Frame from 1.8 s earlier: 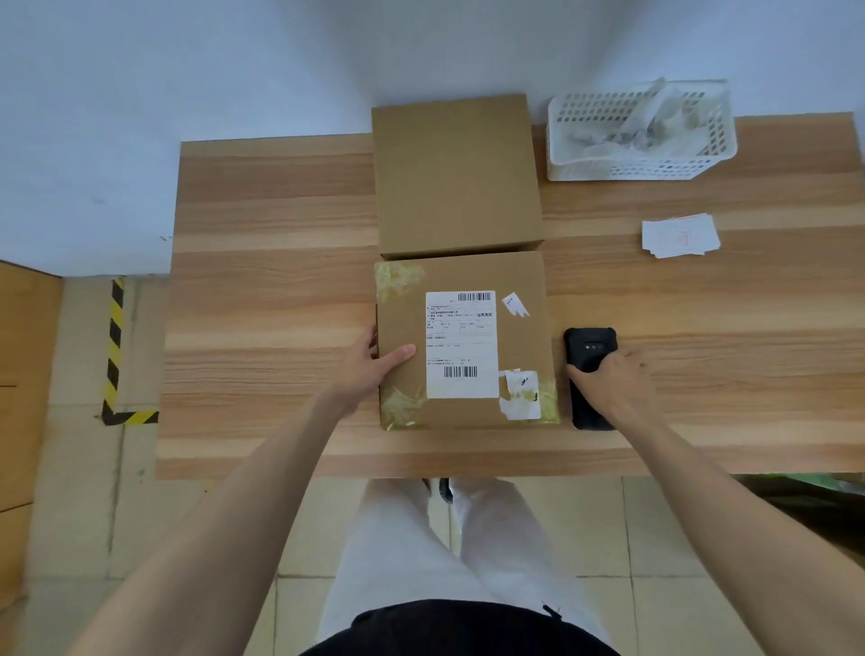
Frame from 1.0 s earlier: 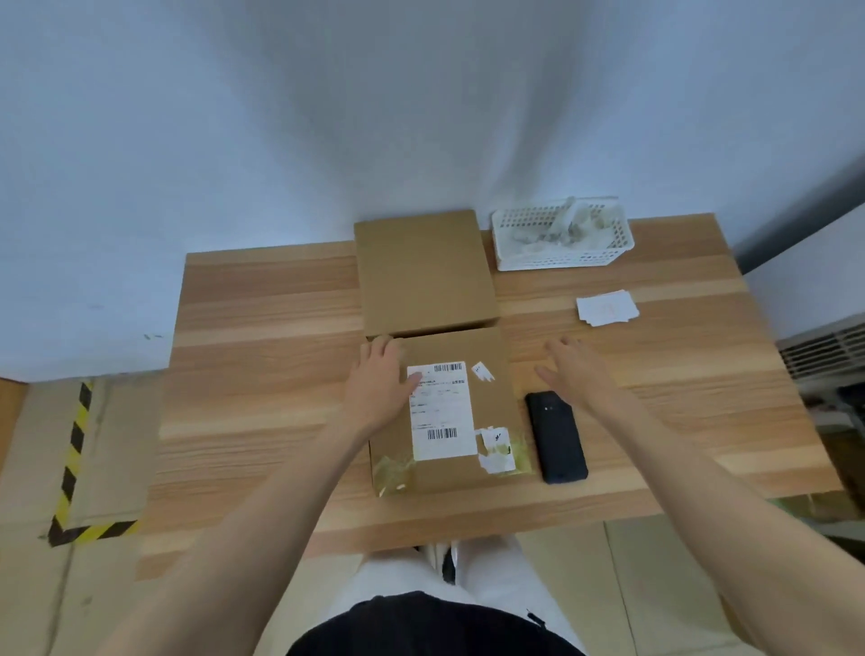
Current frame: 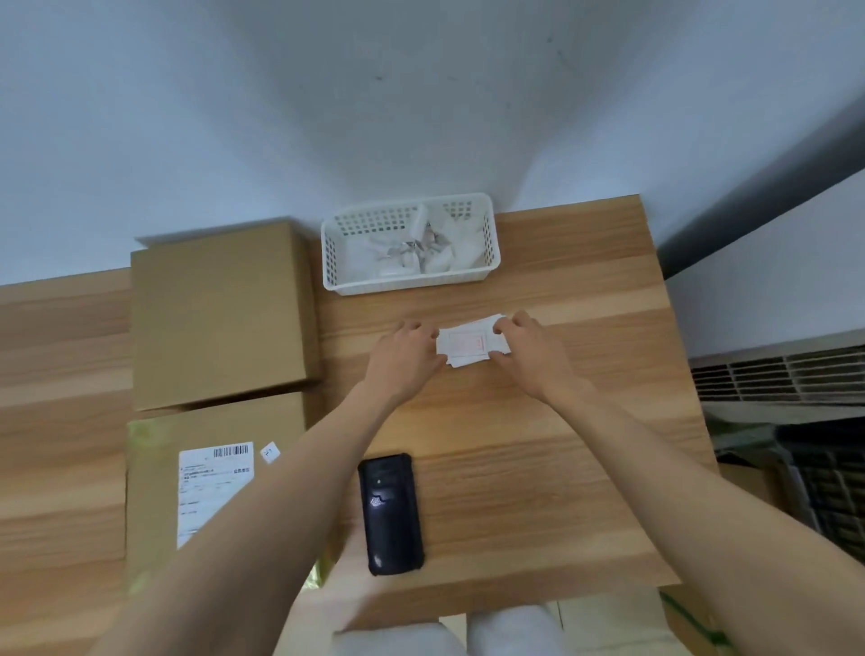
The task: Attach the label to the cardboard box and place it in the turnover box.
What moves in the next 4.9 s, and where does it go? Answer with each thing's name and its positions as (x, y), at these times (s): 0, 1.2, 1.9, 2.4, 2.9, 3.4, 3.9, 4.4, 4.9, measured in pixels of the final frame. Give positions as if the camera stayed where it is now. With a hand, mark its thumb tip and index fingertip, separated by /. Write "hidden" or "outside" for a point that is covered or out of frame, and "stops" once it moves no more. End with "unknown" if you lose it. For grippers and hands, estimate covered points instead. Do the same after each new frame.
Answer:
white label with red stamp: (473, 338) (429, 325) (283, 299) hidden hidden hidden hidden hidden hidden
left hand: (442, 351)/(433, 332) (393, 309)/(403, 315) (238, 413)/(277, 381) unknown
right hand: (495, 349)/(500, 330) (461, 325)/(464, 326) (416, 383)/(442, 412) unknown

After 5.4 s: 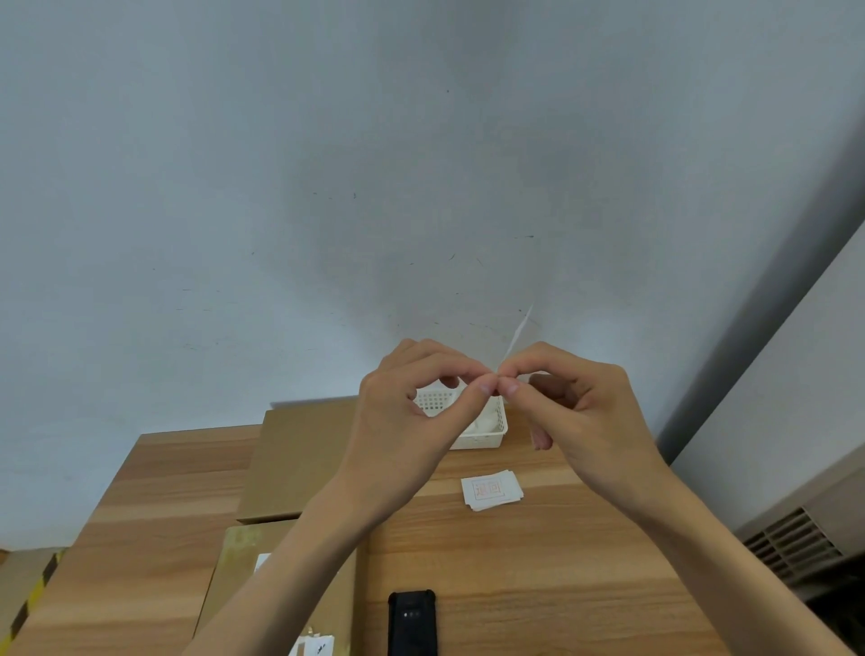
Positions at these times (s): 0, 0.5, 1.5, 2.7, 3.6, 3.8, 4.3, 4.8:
white label with red stamp: (514, 341) (500, 344) (467, 351) (481, 394) (428, 401) (400, 423) (382, 456) (383, 459)
translucent label backing paper: hidden hidden hidden (498, 373) (503, 391) (487, 398) (431, 403) (434, 412)
left hand: (490, 377)/(495, 383) (478, 379)/(486, 390) (484, 383)/(495, 389) (451, 396)/(458, 406) (390, 406)/(398, 413) (382, 422)/(390, 421) (368, 456)/(374, 457) (369, 459)/(374, 460)
right hand: (505, 380)/(498, 390) (499, 382)/(499, 391) (492, 388)/(491, 397) (500, 398)/(493, 405) (542, 392)/(534, 398) (509, 398)/(504, 404) (438, 399)/(432, 408) (432, 403)/(437, 408)

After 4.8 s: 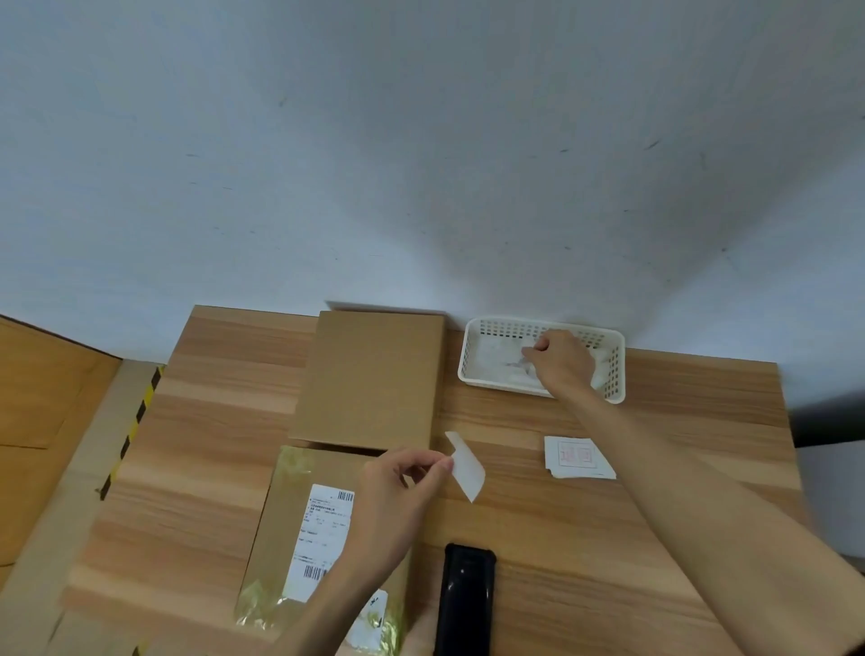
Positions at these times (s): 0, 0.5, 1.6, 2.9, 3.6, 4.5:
white label with red stamp: (466, 467) (511, 485) (612, 578) (229, 593) (338, 503) (380, 478)
left hand: (447, 461)/(454, 467) (492, 468)/(500, 475) (535, 583)/(518, 557) (188, 581)/(193, 584) (309, 491)/(311, 498) (357, 468)/(345, 470)
right hand: (528, 349)/(536, 360) (528, 511)/(553, 500) (695, 589)/(693, 608) (272, 609)/(264, 621) (371, 510)/(369, 527) (405, 478)/(420, 492)

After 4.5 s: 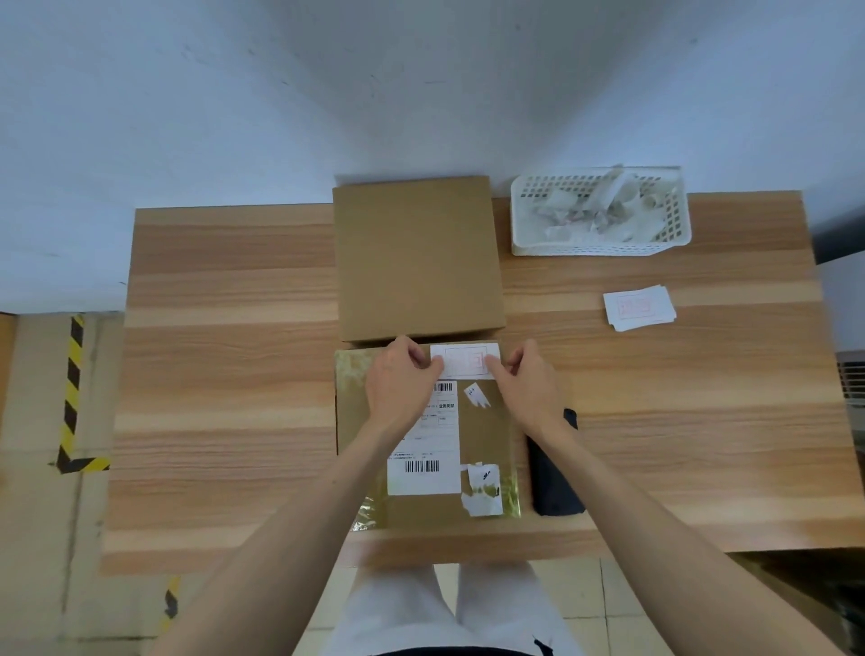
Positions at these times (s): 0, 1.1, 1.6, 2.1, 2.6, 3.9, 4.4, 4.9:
cardboard box with yellow tape and torn stickers: (426, 434) (426, 434) (425, 437) (422, 439) (391, 405) outside outside outside
white label with red stamp: (465, 361) (465, 361) (461, 361) (460, 364) (476, 269) hidden hidden outside
left hand: (438, 356)/(424, 361) (431, 372)/(411, 365) (364, 421)/(327, 400) (361, 445)/(350, 418) (293, 407)/(263, 352) outside outside outside
right hand: (491, 356)/(510, 367) (494, 375)/(502, 364) (486, 413)/(509, 389) (480, 434)/(486, 409) (499, 392)/(506, 353) unknown

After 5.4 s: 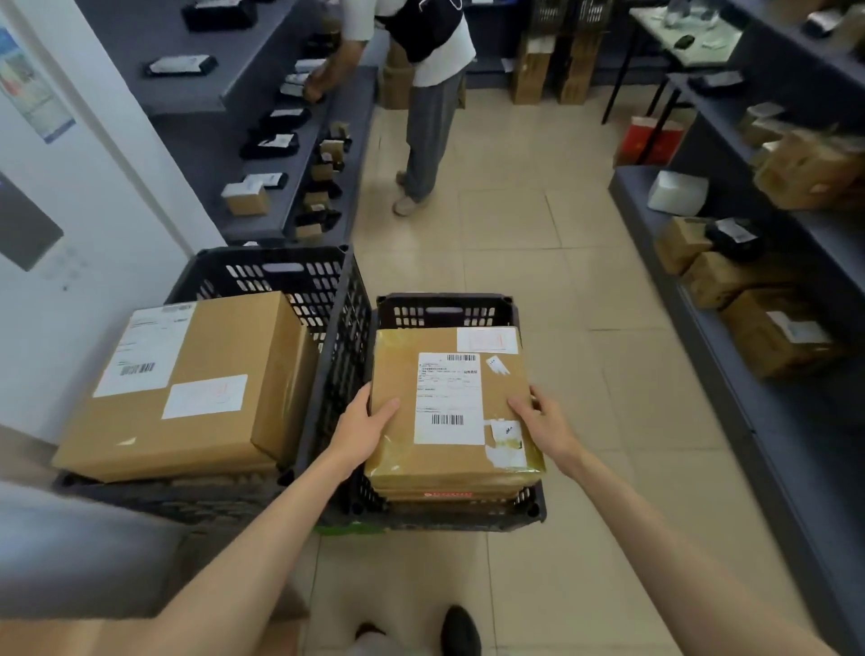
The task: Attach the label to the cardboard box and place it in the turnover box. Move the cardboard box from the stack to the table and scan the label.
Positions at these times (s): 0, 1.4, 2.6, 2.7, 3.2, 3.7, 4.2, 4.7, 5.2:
right hand: (512, 397)/(514, 390) outside unknown

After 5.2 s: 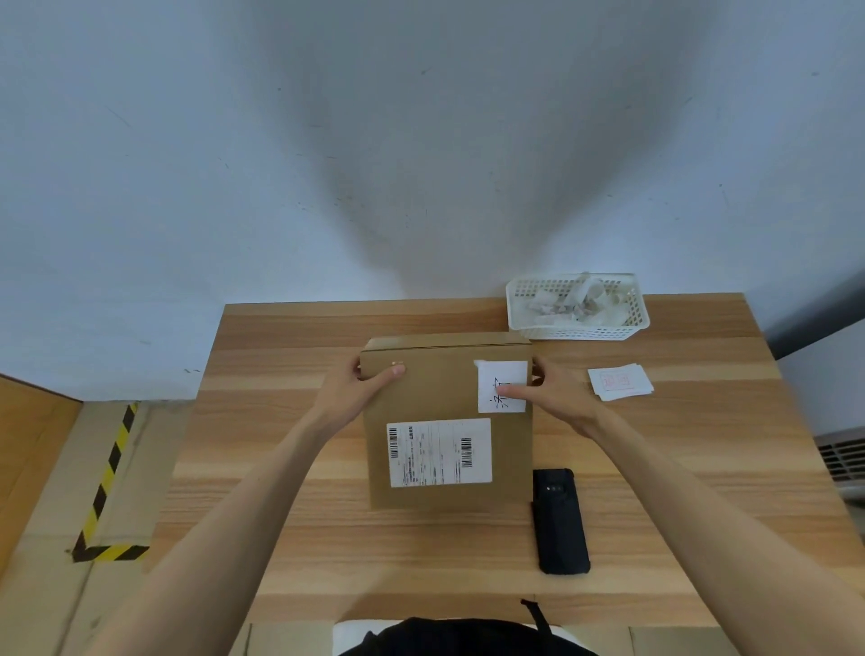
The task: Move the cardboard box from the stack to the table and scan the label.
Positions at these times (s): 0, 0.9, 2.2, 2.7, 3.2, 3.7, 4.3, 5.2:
cardboard box with handwritten note: (449, 423) (443, 452) (437, 431) stops
black handheld scanner: (560, 521) (560, 521) (560, 521) (564, 534) (562, 533) (568, 507) (494, 480) (562, 479)
left hand: (404, 369)/(392, 359) (386, 430)/(362, 442) (393, 442)/(372, 416) (396, 456)/(380, 426) (398, 454)/(378, 422) (397, 453)/(377, 422) (401, 447)/(376, 420) (402, 448)/(377, 419)
right hand: (497, 391)/(507, 361) (478, 407)/(503, 383) (524, 458)/(534, 456) (532, 542)/(587, 534) (533, 538)/(582, 532) (539, 493)/(577, 495) (465, 470)/(501, 471) (534, 467)/(568, 474)

